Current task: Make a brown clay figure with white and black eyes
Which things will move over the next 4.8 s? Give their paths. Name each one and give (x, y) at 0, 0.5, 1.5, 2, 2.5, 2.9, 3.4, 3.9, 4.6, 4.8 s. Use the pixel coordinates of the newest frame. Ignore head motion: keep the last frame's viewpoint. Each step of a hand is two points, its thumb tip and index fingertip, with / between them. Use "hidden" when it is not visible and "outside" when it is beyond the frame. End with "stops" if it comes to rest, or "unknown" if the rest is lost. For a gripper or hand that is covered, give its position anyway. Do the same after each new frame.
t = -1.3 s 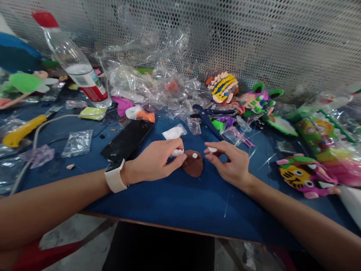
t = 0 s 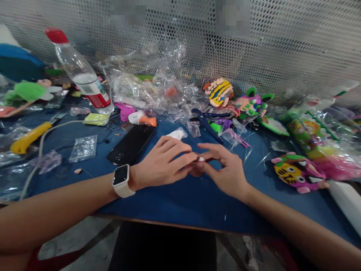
small white clay eye: (201, 159) hidden hidden hidden hidden hidden hidden hidden (195, 157) (191, 160)
left hand: (190, 164)/(194, 158) (191, 167)/(191, 166) (192, 170)/(197, 169) (194, 172)/(195, 171) (194, 172)/(195, 168) (196, 175)/(197, 171) (194, 174)/(198, 171) (195, 173)/(197, 171) (183, 150)/(189, 149) (182, 150)/(189, 150)
right hand: (198, 161)/(196, 147) (190, 169)/(193, 147) (190, 173)/(194, 149) (189, 175)/(191, 149) (190, 174)/(191, 149) (190, 177)/(188, 151) (190, 175)/(192, 150) (190, 175)/(191, 152) (199, 155)/(194, 154) (194, 159)/(188, 160)

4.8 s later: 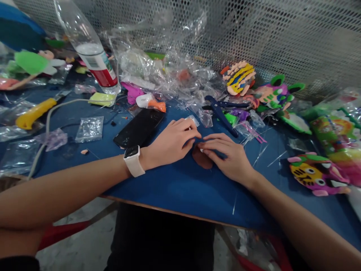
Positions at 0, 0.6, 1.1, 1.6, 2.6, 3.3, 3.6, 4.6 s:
left hand: (192, 139)/(199, 139) (192, 140)/(198, 140) (197, 148)/(197, 148) (198, 148)/(201, 145) (197, 156)/(201, 153) (196, 155)/(195, 154) (197, 153)/(196, 154) (196, 153)/(190, 152)
right hand: (204, 149)/(197, 149) (202, 147)/(195, 147) (206, 147)/(198, 147) (209, 146)/(205, 144) (209, 144)/(207, 145) (209, 149)/(204, 150) (207, 152)/(200, 151) (208, 152)/(203, 148)

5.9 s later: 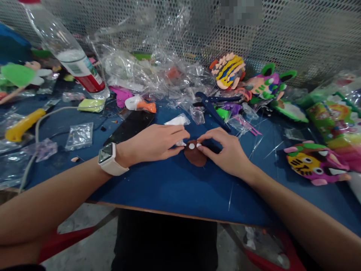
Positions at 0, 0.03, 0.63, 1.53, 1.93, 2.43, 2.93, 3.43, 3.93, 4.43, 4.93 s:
white clay lump: (180, 143) (182, 142) (190, 151) (195, 156) (198, 159) (195, 152) hidden hidden hidden hidden hidden
small plastic bag of black clay: hidden hidden hidden hidden hidden hidden hidden (243, 108) (262, 90) (213, 124) (198, 114)
left hand: (181, 147)/(185, 142) (184, 146)/(188, 140) (195, 155)/(195, 151) (199, 171)/(197, 173) (196, 162)/(194, 157) (199, 161)/(210, 141) (184, 137)/(173, 143) (180, 133)/(173, 139) (169, 131)/(176, 130) (175, 141)/(176, 140) (187, 124)/(187, 122)
right hand: (200, 145)/(199, 142) (200, 145)/(199, 141) (198, 152)/(196, 153) (191, 173)/(192, 167) (196, 159)/(199, 163) (204, 148)/(202, 149) (243, 111)/(240, 106) (243, 115)/(241, 103) (256, 91)/(254, 83) (211, 130)/(211, 125) (192, 117)/(196, 111)

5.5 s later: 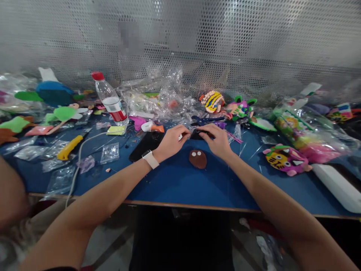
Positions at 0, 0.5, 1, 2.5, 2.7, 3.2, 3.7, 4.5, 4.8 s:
white clay lump: (180, 137) (182, 136) (185, 139) (164, 145) (164, 145) (164, 145) hidden hidden hidden
small plastic bag of black clay: (196, 134) (195, 130) (195, 131) (195, 129) (195, 129) (197, 133) (196, 136) (189, 139) (188, 139)
left hand: (189, 134)/(191, 137) (192, 134)/(191, 136) (195, 139)/(193, 142) (196, 140)/(196, 143) (195, 140)/(194, 143) (195, 141)/(192, 146) (189, 137)/(189, 141) (197, 144)/(192, 137) (198, 146)/(193, 138)
right hand: (201, 132)/(196, 130) (196, 136)/(198, 137) (198, 138)/(201, 144) (199, 138)/(200, 141) (198, 137)/(200, 142) (198, 139)/(202, 146) (201, 142)/(206, 146) (197, 140)/(193, 140) (194, 146)/(192, 145)

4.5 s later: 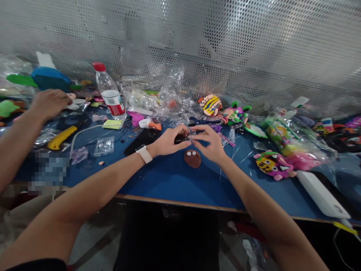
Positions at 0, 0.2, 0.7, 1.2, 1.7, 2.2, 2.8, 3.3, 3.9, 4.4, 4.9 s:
small plastic bag of black clay: (185, 138) (184, 138) (179, 131) (184, 136) (185, 140) (185, 134) (177, 144) hidden hidden hidden hidden
small black clay piece: hidden hidden hidden hidden hidden (203, 127) (209, 124) (202, 128) (192, 138) (190, 139) (213, 123)
left hand: (192, 143)/(188, 136) (193, 145)/(189, 137) (187, 131)/(182, 128) (185, 130)/(186, 133) (189, 132)/(189, 137) (185, 125)/(185, 132) (176, 131)/(176, 128) (179, 145)/(182, 143) (190, 141)/(195, 136) (189, 139)/(190, 139) (187, 133)/(187, 133)
right hand: (193, 139)/(189, 140) (189, 145)/(187, 144) (211, 123)/(209, 126) (194, 138)/(190, 139) (188, 145)/(187, 143) (205, 127)/(204, 128) (213, 122)/(208, 126) (205, 128)/(201, 130) (190, 140)/(190, 140) (188, 142)/(189, 143) (211, 122)/(208, 123)

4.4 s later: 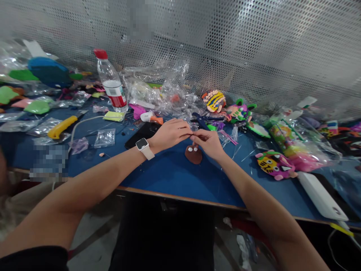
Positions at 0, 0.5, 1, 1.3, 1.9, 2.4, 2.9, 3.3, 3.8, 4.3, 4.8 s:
small black clay piece: (192, 135) (217, 119) (196, 133) (197, 131) (193, 131) (192, 135) (192, 140) (192, 134) (193, 139) (193, 133) (192, 135)
left hand: (191, 135)/(192, 134) (189, 128)/(190, 128) (190, 135)/(187, 135) (190, 138)/(190, 138) (191, 141)/(190, 141) (191, 137)/(190, 138) (190, 135)/(192, 133) (191, 133)/(191, 133) (190, 134)/(191, 135) (189, 135)/(192, 134) (192, 134)/(193, 136)
right hand: (190, 137)/(190, 138) (215, 117)/(212, 119) (196, 130)/(195, 132) (196, 130)/(196, 132) (195, 133)/(192, 133) (193, 136)/(192, 137) (192, 140)/(190, 142) (193, 137)/(191, 136) (195, 140)/(190, 140) (195, 134)/(193, 133) (192, 135)/(192, 136)

